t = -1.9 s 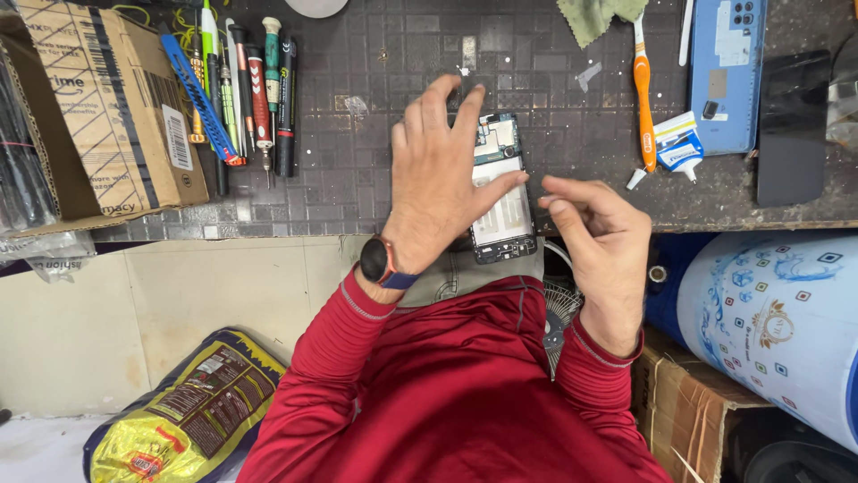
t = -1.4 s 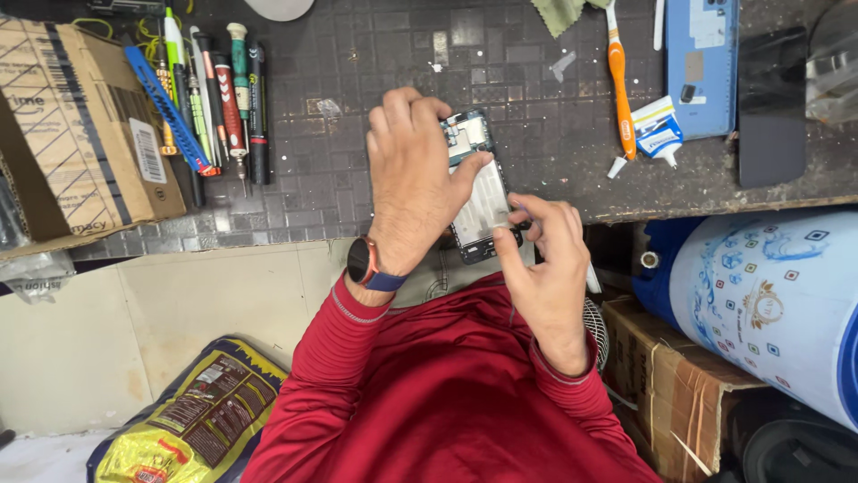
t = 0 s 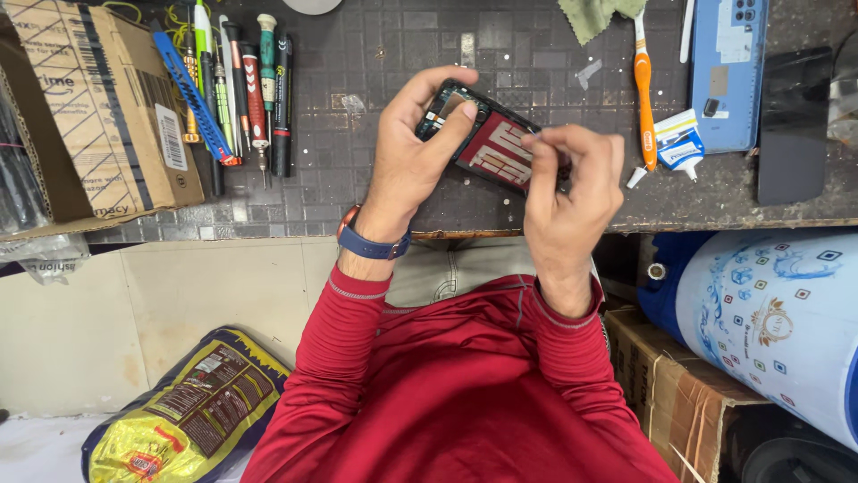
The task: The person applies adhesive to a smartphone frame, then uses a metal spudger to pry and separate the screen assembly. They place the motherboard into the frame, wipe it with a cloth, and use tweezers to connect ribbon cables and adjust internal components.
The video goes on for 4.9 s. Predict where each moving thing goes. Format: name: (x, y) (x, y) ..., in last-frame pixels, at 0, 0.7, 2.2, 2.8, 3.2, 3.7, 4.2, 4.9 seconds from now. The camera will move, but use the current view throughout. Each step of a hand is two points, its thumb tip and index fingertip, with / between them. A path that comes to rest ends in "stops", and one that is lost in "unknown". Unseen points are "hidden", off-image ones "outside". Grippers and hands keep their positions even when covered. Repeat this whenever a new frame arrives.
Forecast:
opened smartphone frame: (493, 140) (483, 138) (477, 140) (471, 152) (470, 154) stops
left hand: (474, 107)/(473, 82) (476, 117)/(478, 83) (479, 120)/(482, 94) (470, 135)/(470, 110) (471, 143)/(472, 112) (469, 145)/(470, 114) stops
right hand: (545, 139)/(554, 134) (507, 122)/(521, 118) (501, 121)/(510, 119) (489, 136)/(500, 135) (487, 138)/(501, 136) (483, 139)/(498, 140) stops

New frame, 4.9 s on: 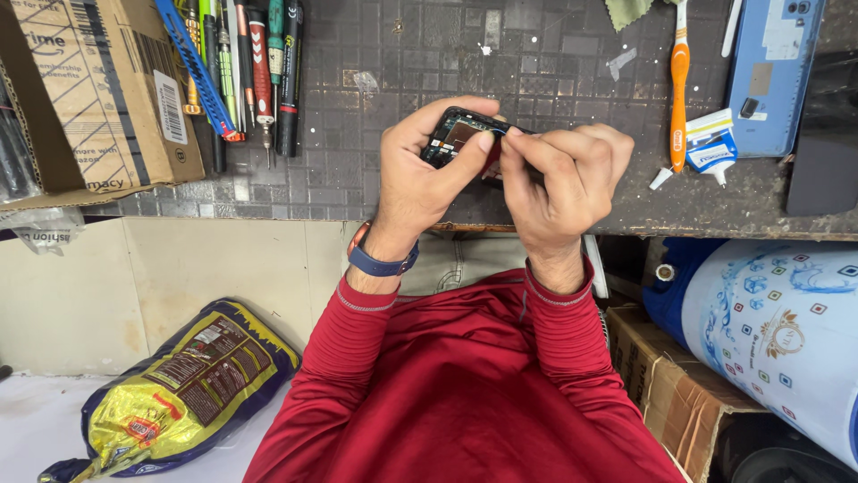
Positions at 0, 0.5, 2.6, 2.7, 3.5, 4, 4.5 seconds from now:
opened smartphone frame: (484, 148) (482, 147) (504, 147) (505, 144) stops
metal tweezers: (732, 26) (732, 26) hidden hidden hidden (764, 125) (602, 234)
left hand: (487, 136)/(490, 105) (482, 126)/(481, 105) (487, 113)/(472, 95) (488, 111)/(474, 93) (492, 110)/(479, 91) (482, 111)/(475, 89) (483, 110)/(475, 90)
right hand: (501, 134)/(518, 137) (499, 130)/(514, 132) (773, 47)/(795, 38) (773, 36)/(794, 27) outside (733, 155)/(737, 132) (561, 198)/(555, 182)

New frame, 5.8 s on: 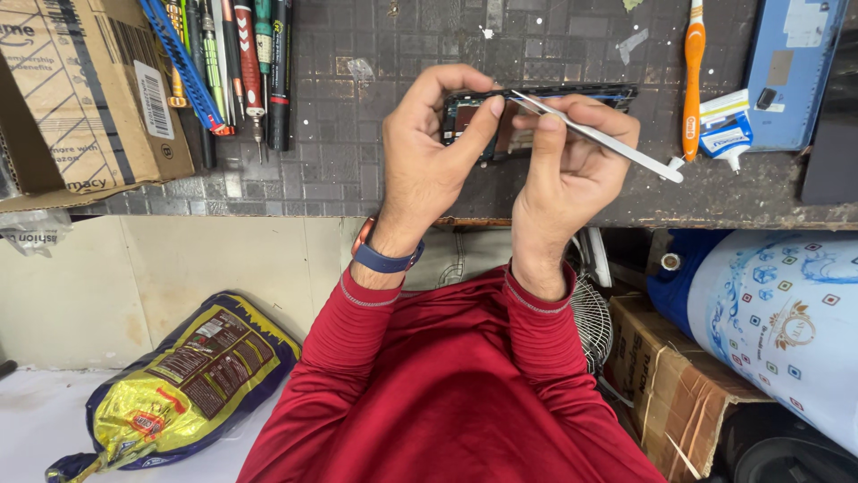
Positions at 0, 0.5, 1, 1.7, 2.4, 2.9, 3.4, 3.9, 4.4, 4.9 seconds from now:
opened smartphone frame: (531, 118) (536, 117) (535, 118) (530, 122) (530, 118) (528, 119) (528, 120) (533, 132) stops
metal tweezers: (595, 136) (600, 134) (599, 138) (597, 141) (594, 141) (593, 145) (613, 151) (564, 132) (588, 142) (609, 140)
left hand: (496, 104)/(486, 81) (499, 105)/(498, 76) (499, 106)/(499, 80) (496, 107)/(494, 87) (499, 113)/(499, 81) (495, 116)/(498, 94) (496, 117)/(497, 97) (502, 125)/(496, 101) (508, 124)/(500, 108) (507, 114)/(498, 83)
right hand: (549, 114)/(578, 110) (551, 113)/(580, 109) (546, 113)/(578, 112) (549, 118)/(577, 116) (543, 123)/(570, 117) (543, 124)/(571, 121) (574, 138)/(593, 133) (517, 121)/(549, 88) (562, 127)/(564, 112) (593, 115)/(591, 110)

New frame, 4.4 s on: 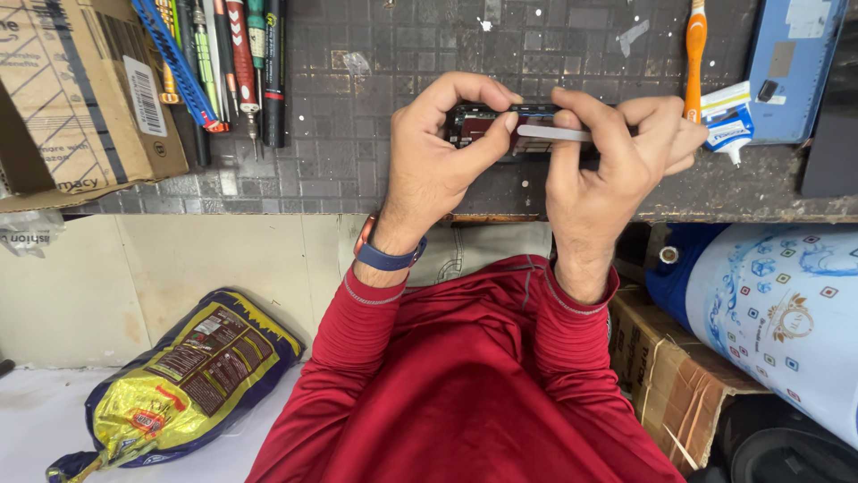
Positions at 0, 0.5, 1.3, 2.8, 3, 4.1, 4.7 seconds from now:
opened smartphone frame: (534, 130) (531, 127) (517, 156) (514, 138) stops
metal tweezers: (587, 136) (608, 133) (586, 134) (712, 142) (634, 88) (489, 99) (524, 90)
left hand: (507, 118)/(499, 102) (506, 108)/(497, 76) (540, 106)/(542, 95) (520, 108)/(524, 70) (485, 118)/(483, 85) (478, 127)/(471, 119) (479, 127)/(472, 117)
right hand: (561, 121)/(563, 105) (593, 109)/(590, 104) (571, 108)/(562, 102) (656, 126)/(641, 108) (619, 127)/(634, 97) (504, 124)/(511, 125) (521, 110)/(528, 114)

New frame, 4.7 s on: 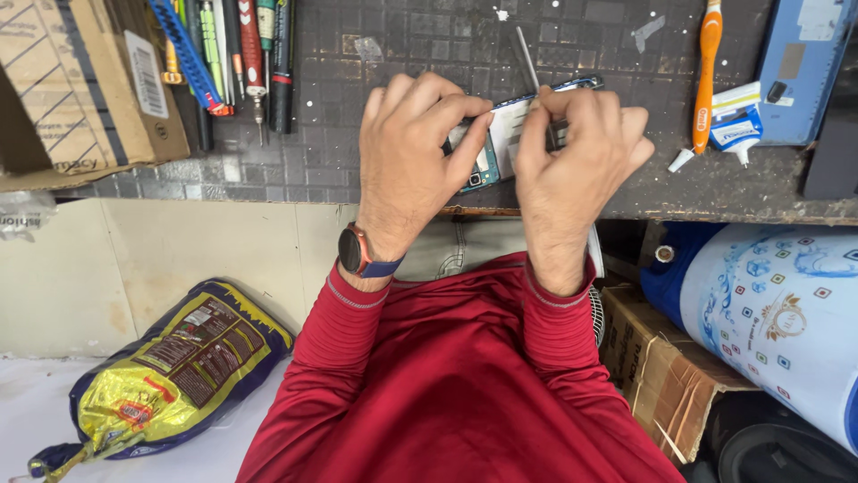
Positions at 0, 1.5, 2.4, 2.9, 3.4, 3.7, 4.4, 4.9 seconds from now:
metal tweezers: (535, 83) (629, 98) (638, 100) (645, 99) (651, 101) (647, 104) (648, 106) (665, 101)
left hand: (488, 120)/(482, 109) (486, 133)/(525, 98) (487, 132)/(524, 97) unknown
right hand: (531, 104)/(537, 109) (607, 89)/(622, 84) (615, 87)/(630, 88) (617, 86)/(627, 92) (621, 87)/(633, 91) (623, 90)/(631, 94) (620, 90)/(633, 91) (606, 88)/(620, 84)

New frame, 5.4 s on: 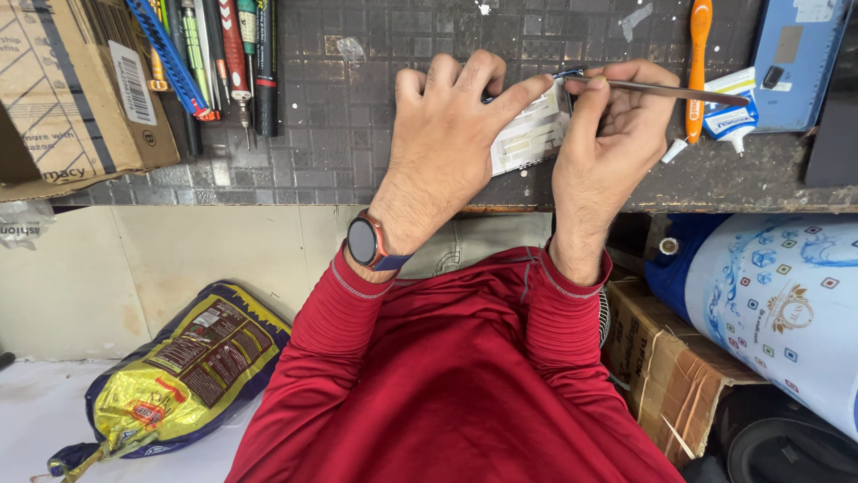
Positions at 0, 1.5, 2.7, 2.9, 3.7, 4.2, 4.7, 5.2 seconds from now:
metal tweezers: (654, 89) (671, 75) (666, 72) (666, 74) (663, 74) (656, 76) (647, 78) (645, 76)
left hand: (499, 115)/(545, 76) (491, 118)/(553, 84) (486, 115)/(551, 83) (484, 117)/(551, 83) (481, 117)/(548, 83) (477, 115)/(526, 83) stops
right hand: (598, 78)/(611, 73) (612, 77)/(622, 72) (608, 72)/(617, 71) (607, 73)/(618, 72) (601, 73)/(613, 71) (595, 77)/(605, 75) (589, 79)/(598, 74) (584, 79)/(591, 77)

